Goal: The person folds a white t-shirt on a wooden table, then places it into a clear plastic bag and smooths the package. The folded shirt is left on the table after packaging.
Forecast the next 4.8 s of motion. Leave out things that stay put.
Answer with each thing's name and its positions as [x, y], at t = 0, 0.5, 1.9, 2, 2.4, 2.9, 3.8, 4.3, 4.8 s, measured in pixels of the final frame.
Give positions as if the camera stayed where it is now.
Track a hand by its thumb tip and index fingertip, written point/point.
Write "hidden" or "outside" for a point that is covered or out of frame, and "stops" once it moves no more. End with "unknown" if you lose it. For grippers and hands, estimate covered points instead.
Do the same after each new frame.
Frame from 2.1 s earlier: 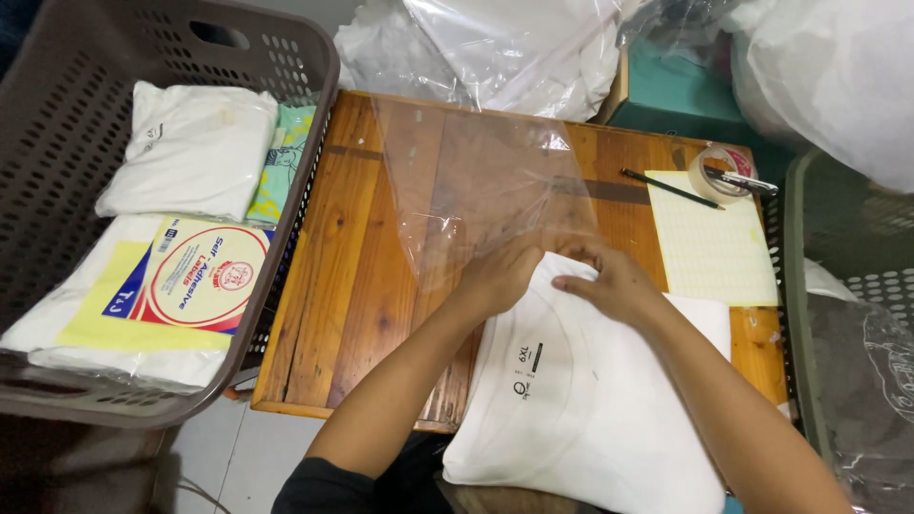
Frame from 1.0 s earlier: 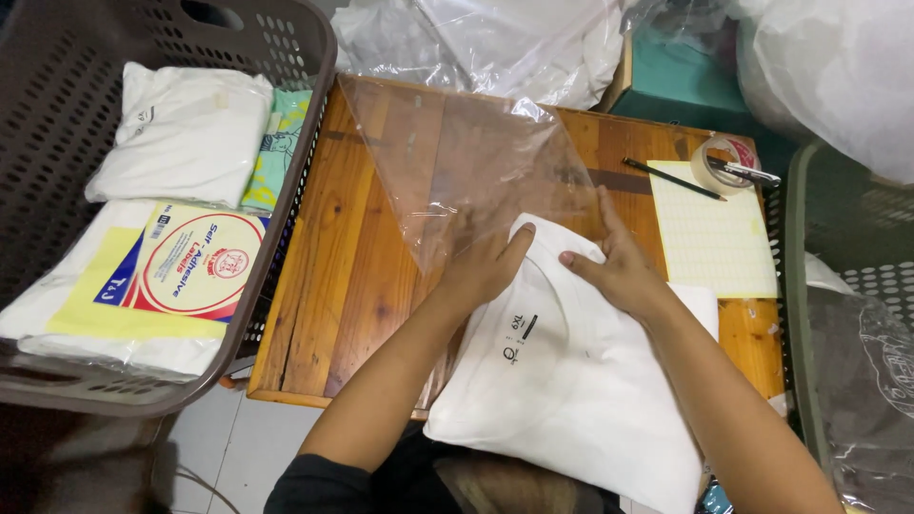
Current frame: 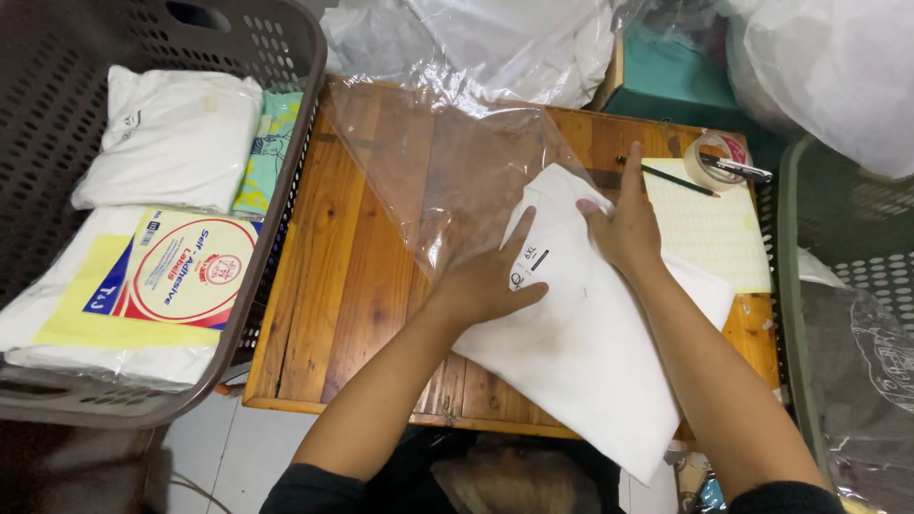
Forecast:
folded white t-shirt: [588, 314] [595, 303] [612, 298] stops
clear plastic bag: [457, 171] [454, 171] [460, 168] [459, 169] [459, 168] [458, 169] [463, 165] [468, 159] [478, 155]
left hand: [546, 290]/[532, 215] [502, 325]/[498, 296] [444, 274]/[446, 263] [442, 271]/[444, 262] [446, 267]/[441, 265] [453, 266]/[452, 267] [458, 271]/[457, 266] [447, 273]/[451, 273] [464, 215]/[473, 211]
right hand: [583, 203]/[637, 144] [541, 298]/[548, 277] [476, 296]/[473, 272] [480, 297]/[474, 273] [477, 281]/[479, 269] [475, 280]/[475, 264] [464, 289]/[468, 262] [464, 279]/[456, 237] [485, 278]/[476, 257]

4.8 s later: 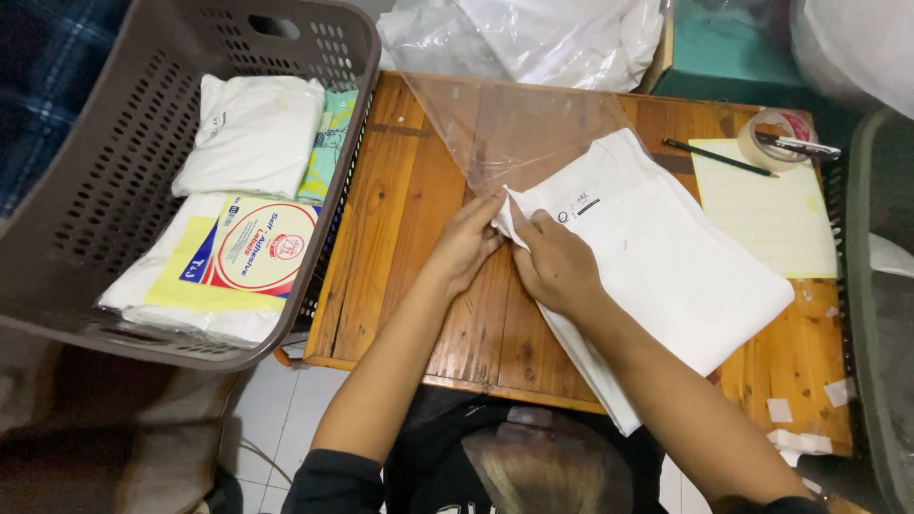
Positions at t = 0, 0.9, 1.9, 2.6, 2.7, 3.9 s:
folded white t-shirt: [646, 268] [643, 269] [630, 264] [621, 259] [618, 260] [525, 324]
clear plastic bag: [517, 136] [492, 133] [489, 129] [485, 126] [483, 131] [528, 150]
left hand: [502, 190]/[512, 190] [494, 203]/[515, 214] [522, 220]/[519, 214] [500, 200]/[496, 186] [498, 208]/[496, 193] [457, 222]/[453, 210]
right hand: [522, 251]/[513, 232] [520, 224]/[524, 202] [510, 266]/[512, 219] [493, 267]/[494, 208] [483, 269]/[494, 215] [609, 337]/[607, 318]

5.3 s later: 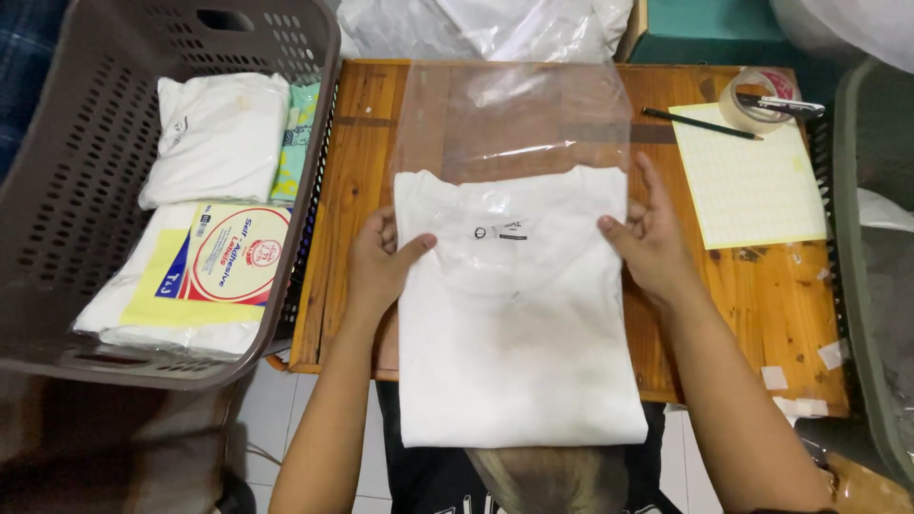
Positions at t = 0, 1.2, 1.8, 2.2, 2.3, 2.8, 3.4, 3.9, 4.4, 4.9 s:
folded white t-shirt: [516, 307] [515, 333] [520, 300] [529, 316] [530, 314] [529, 353] [528, 338] [486, 296] [445, 239] [461, 244]
clear plastic bag: [511, 164] [463, 226] [463, 226] [449, 222] [451, 217] [453, 246] [484, 264] [488, 284] [474, 284] [462, 279]
left hand: [436, 243]/[405, 214] [493, 486]/[498, 454] [402, 360]/[407, 337] [417, 292]/[442, 279] [433, 279]/[450, 269] [416, 313]/[427, 283] [482, 351]/[484, 312] [498, 382]/[495, 337] [498, 379]/[493, 319] [483, 373]/[497, 348]
right hand: [602, 228]/[640, 168] [527, 492]/[554, 377] [563, 419]/[567, 383] [600, 418]/[603, 390] [599, 417]/[603, 389] [627, 456]/[636, 421] [619, 438]/[622, 403] [556, 391]/[551, 364] [499, 374]/[486, 296] [507, 361]/[489, 309]

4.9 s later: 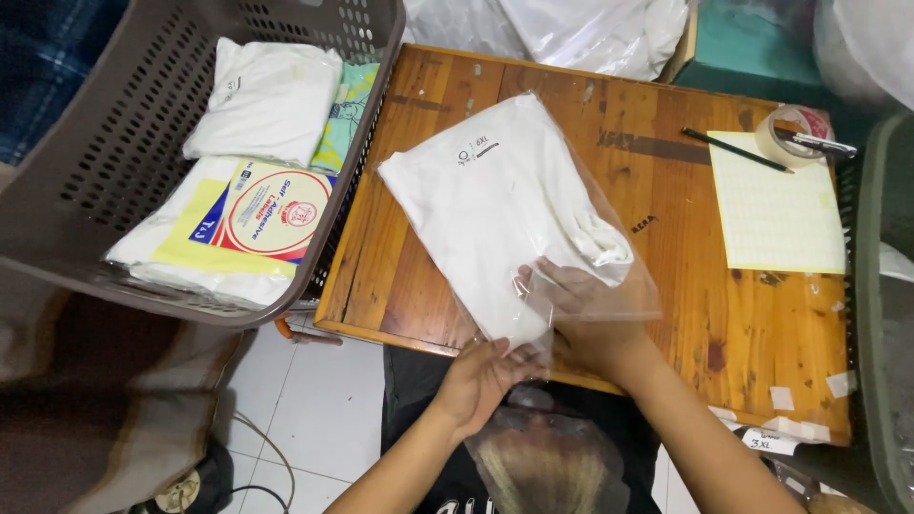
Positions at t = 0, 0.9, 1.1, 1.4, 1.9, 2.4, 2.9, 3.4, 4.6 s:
folded white t-shirt: [500, 217] [517, 230] [521, 267] [517, 266] [516, 274] [511, 288] [513, 280] [518, 284] [487, 262]
clear plastic bag: [514, 231] [539, 251] [544, 288] [537, 282] [541, 293] [537, 294] [542, 281] [535, 296] [486, 276]
left hand: [505, 340]/[520, 320] [508, 338]/[559, 348] [522, 413]/[527, 421] [434, 327]/[438, 308] [612, 258]/[645, 241] [641, 286]/[625, 274] [525, 212]/[508, 169] [433, 224]/[422, 194] [531, 412]/[529, 395]
right hand: [526, 335]/[517, 281] [549, 330]/[548, 264] [549, 380]/[527, 312] [542, 401]/[515, 336] [550, 408]/[504, 369] [517, 429]/[488, 404] [567, 367]/[570, 297] [560, 379]/[557, 306] [510, 362]/[504, 296]

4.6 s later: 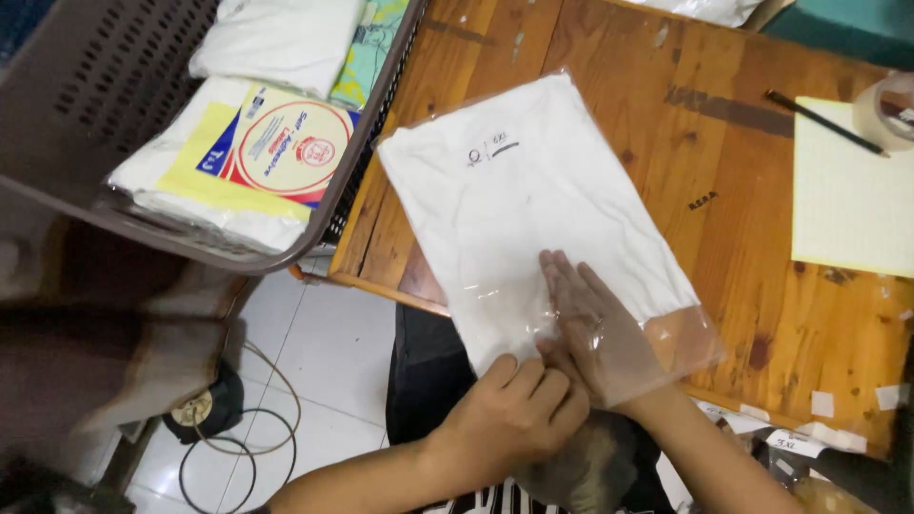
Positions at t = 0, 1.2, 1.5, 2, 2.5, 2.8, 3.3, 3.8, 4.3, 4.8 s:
folded white t-shirt: [531, 231] [520, 229] [527, 232] [556, 227] [552, 208] [545, 210] [541, 208] [530, 208] [540, 231] [531, 224]
clear plastic bag: [546, 257] [530, 254] [540, 255] [574, 245] [566, 221] [564, 227] [559, 225] [549, 227] [558, 247] [550, 239]
left hand: [564, 402]/[563, 384] [421, 244]/[414, 228] [397, 173]/[384, 149] [408, 194]/[403, 174] [396, 195]/[387, 188] [389, 195]/[385, 188] [382, 193]/[381, 187] [367, 193]/[376, 189] [381, 227]/[368, 207] [414, 226]/[392, 188]
right hand: [542, 342]/[546, 271] [432, 242]/[409, 196] [429, 243]/[409, 197] [501, 224]/[493, 165] [490, 189]/[503, 117] [487, 207]/[479, 137] [455, 218]/[437, 167] [426, 254]/[391, 201] [436, 281]/[390, 243] [525, 273]/[490, 225]

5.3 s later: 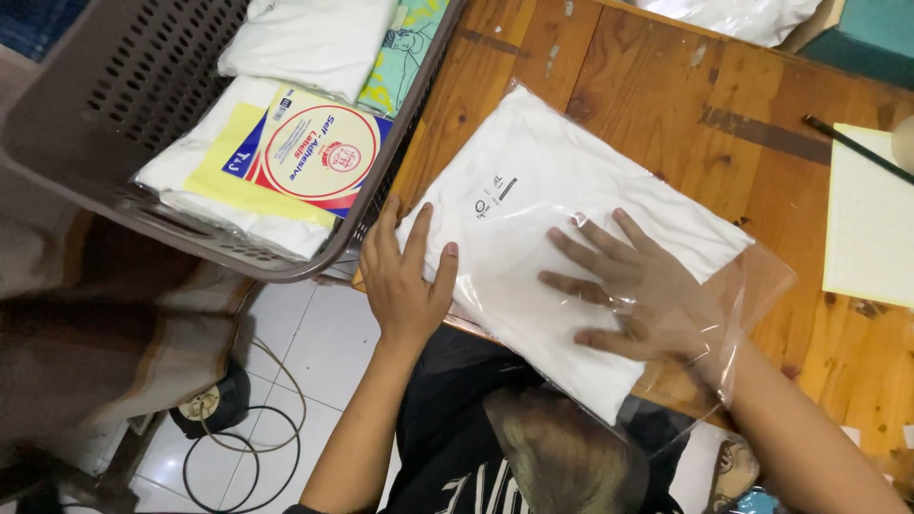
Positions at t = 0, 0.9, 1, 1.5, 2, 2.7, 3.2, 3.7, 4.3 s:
right hand: [575, 342]/[542, 281] [576, 265]/[536, 246] [572, 277]/[534, 249] [567, 279]/[560, 255] [562, 286]/[571, 201] [553, 277]/[542, 184] [563, 275]/[545, 192] [560, 248]/[583, 206] [554, 214]/[562, 217]

